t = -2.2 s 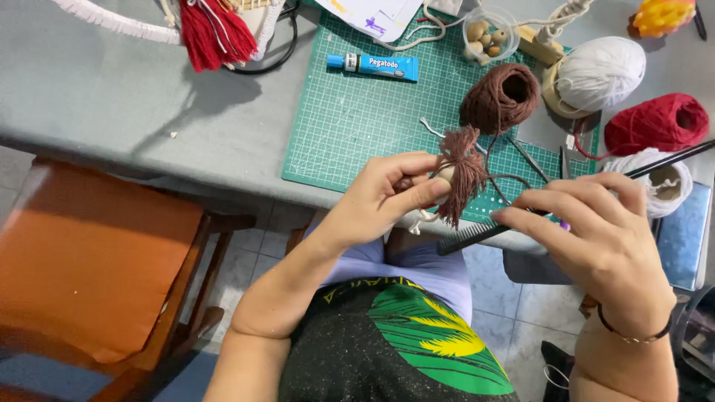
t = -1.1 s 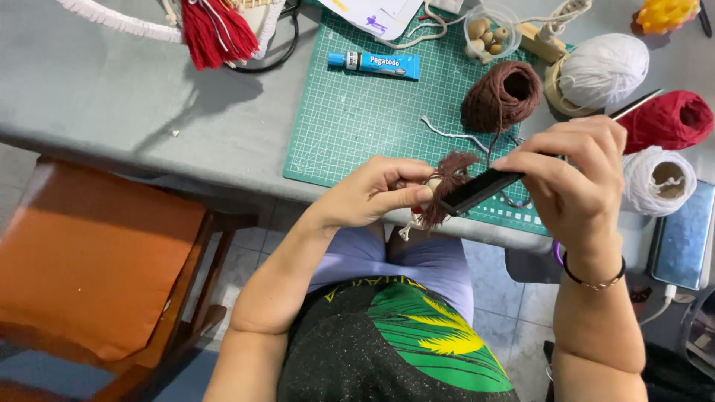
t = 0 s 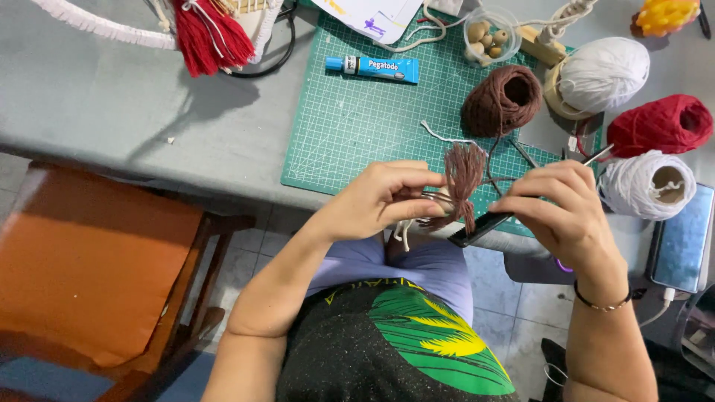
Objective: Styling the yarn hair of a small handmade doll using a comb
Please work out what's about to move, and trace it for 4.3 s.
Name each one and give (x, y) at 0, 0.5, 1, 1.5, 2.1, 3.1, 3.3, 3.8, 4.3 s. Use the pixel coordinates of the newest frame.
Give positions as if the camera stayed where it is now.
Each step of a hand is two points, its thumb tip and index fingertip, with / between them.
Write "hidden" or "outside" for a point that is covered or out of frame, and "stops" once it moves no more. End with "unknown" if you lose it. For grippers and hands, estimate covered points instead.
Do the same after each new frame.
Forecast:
small doll with brown yarn hair: (450, 198) (460, 213) (432, 163) (433, 168) (438, 166) (452, 192) (452, 199) (449, 208) (432, 196)
black tail comb: (503, 214) (509, 231) (538, 211) (506, 172) (513, 204) (527, 172) (513, 169) (474, 167) (510, 220)
left hand: (436, 210)/(448, 190) (450, 218)/(471, 214) (420, 171)/(427, 165) (424, 177)/(427, 161) (428, 175)/(429, 161) (442, 181)/(424, 186) (438, 181)/(428, 192) (426, 195)/(434, 193) (409, 189)/(418, 182)
right hand: (514, 209)/(495, 204) (530, 224)/(501, 219) (549, 198)/(536, 199) (523, 169)/(504, 156) (535, 205)/(509, 187) (552, 149)/(532, 160) (533, 149)/(522, 157) (476, 179)/(468, 160) (520, 223)/(533, 220)

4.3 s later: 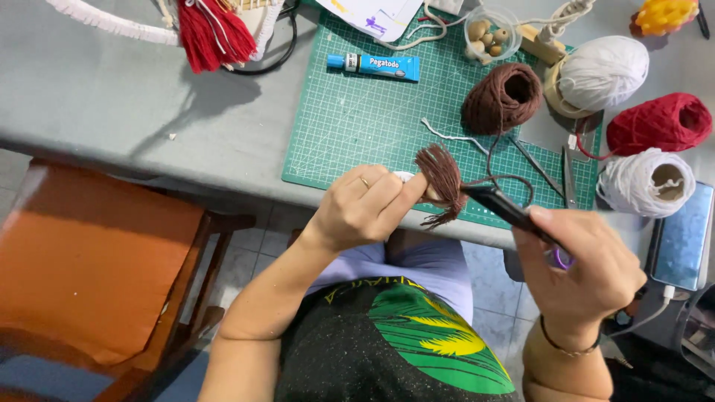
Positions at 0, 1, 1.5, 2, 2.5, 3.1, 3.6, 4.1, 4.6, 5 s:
small doll with brown yarn hair: (436, 190) (427, 185) (430, 186) (429, 187) (428, 189) (431, 192) (438, 201) (434, 186) (448, 186) (451, 182)
black tail comb: (514, 214) (497, 223) (479, 196) (466, 189) (493, 217) (467, 194) (481, 175) (432, 145) (414, 160) (414, 160)
left hand: (413, 182)/(421, 177) (403, 180)/(416, 172) (402, 182)/(416, 172) (411, 188)/(414, 181) (411, 189)/(414, 179) (405, 191)/(416, 178) (415, 203)/(425, 187) (415, 185)/(416, 180) (433, 190)/(430, 179) (437, 188)/(429, 173)
right hand: (524, 217)/(536, 214) (503, 226)/(513, 217) (479, 200)/(483, 184) (461, 196)/(471, 169) (491, 221)/(504, 205) (454, 195)/(455, 172) (515, 167)/(488, 164) (457, 141)/(442, 139) (475, 194)/(473, 169) (464, 230)/(459, 148)

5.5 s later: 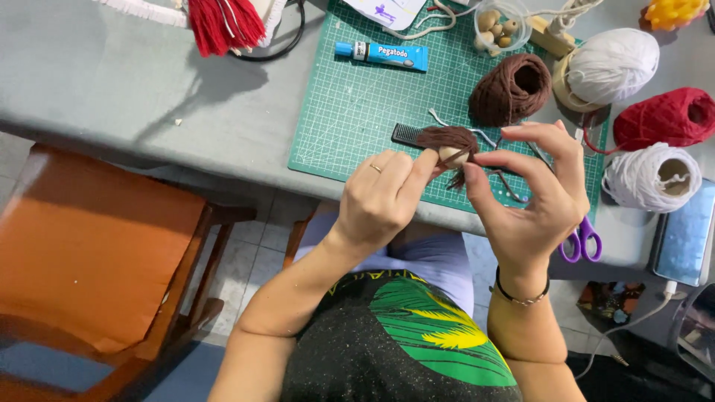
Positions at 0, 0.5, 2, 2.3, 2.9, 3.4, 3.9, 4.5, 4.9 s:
small doll with brown yarn hair: (452, 155) (455, 153) (474, 174) (468, 167) (470, 164) (467, 157) (462, 153) (466, 152) (471, 157)
left hand: (445, 161)/(433, 150) (442, 158)/(435, 152) (453, 184)/(454, 164) (459, 176)/(451, 162) (457, 174)/(453, 164) (455, 166)/(447, 155) (454, 166)/(444, 153) (461, 164)/(447, 160) (465, 173)/(450, 169)
right hand: (474, 155)/(481, 157) (470, 172)/(484, 175) (469, 199)/(494, 138) (500, 226)/(513, 125) (460, 185)/(497, 176) (485, 196)/(530, 167) (463, 172)/(501, 153) (469, 161)/(490, 158) (480, 169)/(498, 171)

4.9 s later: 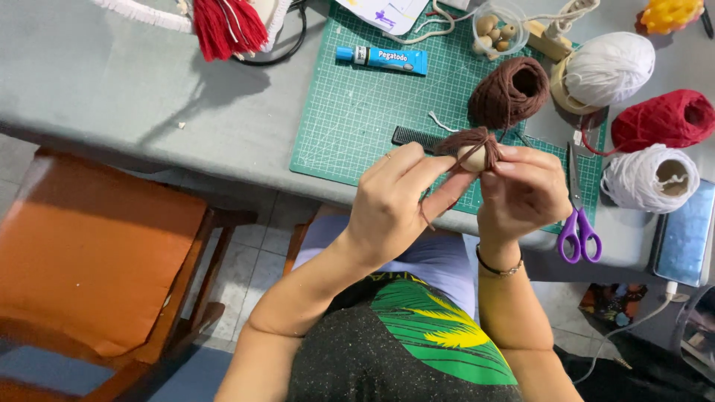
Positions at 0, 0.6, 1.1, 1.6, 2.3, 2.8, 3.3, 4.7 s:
small doll with brown yarn hair: (471, 155) (478, 156) (474, 150) (480, 157) (484, 163) (476, 153) (480, 155) (507, 191)
left hand: (466, 171)/(451, 167) (470, 172)/(457, 169) (462, 170)/(456, 159) (463, 176)/(463, 161) (467, 182)/(465, 167) (459, 170)/(455, 160) (466, 173)/(460, 163) (471, 189)/(482, 184)
right hand: (480, 168)/(498, 170) (469, 181)/(505, 170) (498, 161)/(503, 167) (512, 170)/(520, 160) (511, 162)/(499, 154) (494, 162)/(523, 156) (487, 171)/(507, 168) (515, 224)/(547, 150)

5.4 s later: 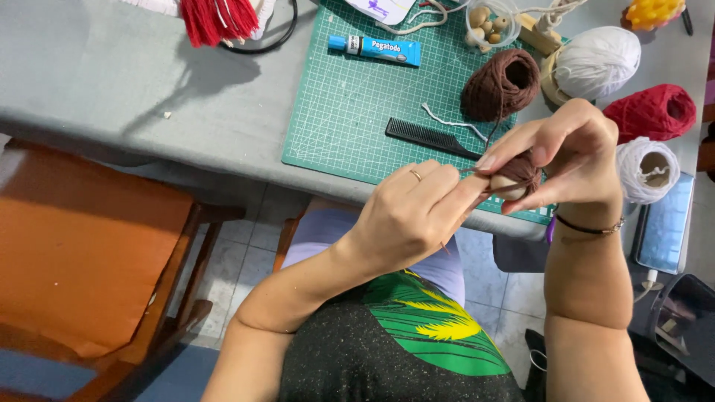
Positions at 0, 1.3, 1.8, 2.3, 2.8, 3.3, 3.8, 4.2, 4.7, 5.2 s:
small doll with brown yarn hair: (509, 183) (512, 164) (502, 147) (493, 142) (480, 135) (477, 131) (480, 135) (483, 136) (487, 139) (492, 142)
left hand: (485, 189)/(489, 167) (489, 183)/(493, 166) (484, 164)/(489, 145) (500, 173)/(482, 130) (478, 146)/(480, 126) (474, 138)/(480, 124) (475, 141)/(490, 129) (477, 143)/(490, 130) (480, 148)/(484, 128) (492, 158)/(491, 129)
right hand: (514, 216)/(545, 160) (511, 185)/(554, 143) (511, 161)/(537, 139) (498, 144)/(526, 140) (480, 150)/(509, 140) (475, 143)/(501, 147) (486, 146)/(501, 151) (484, 146)/(503, 158) (495, 193)/(535, 171) (484, 164)/(511, 159)

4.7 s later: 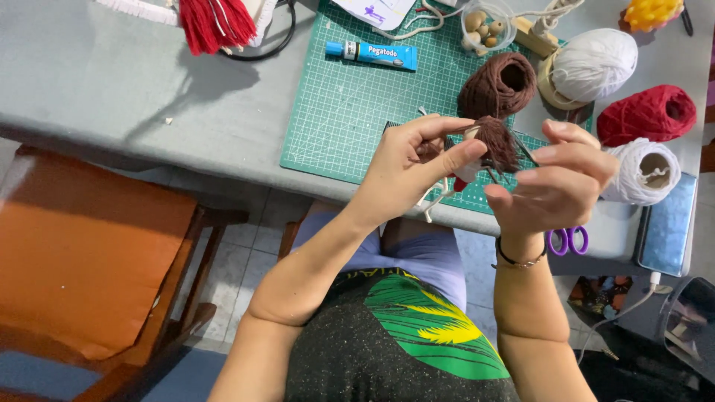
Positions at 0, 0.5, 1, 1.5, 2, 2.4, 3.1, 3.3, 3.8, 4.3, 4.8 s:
left hand: (475, 150)/(480, 130) (487, 159)/(486, 131) (490, 160)/(473, 124) (486, 156)/(472, 129) (474, 144)/(467, 145) (460, 150)/(479, 151) (454, 149)/(459, 138) (457, 147)/(456, 136) (455, 145)/(458, 141) (469, 152)/(465, 142) (471, 161)/(482, 161)
right hand: (490, 194)/(530, 172) (481, 166)/(508, 161) (502, 161)/(500, 160) (500, 169)/(478, 146) (494, 149)/(502, 120) (505, 153)/(486, 121) (486, 160)/(497, 120) (484, 161)/(492, 128) (484, 171)/(494, 129) (490, 151)/(500, 121) (491, 166)/(491, 132)

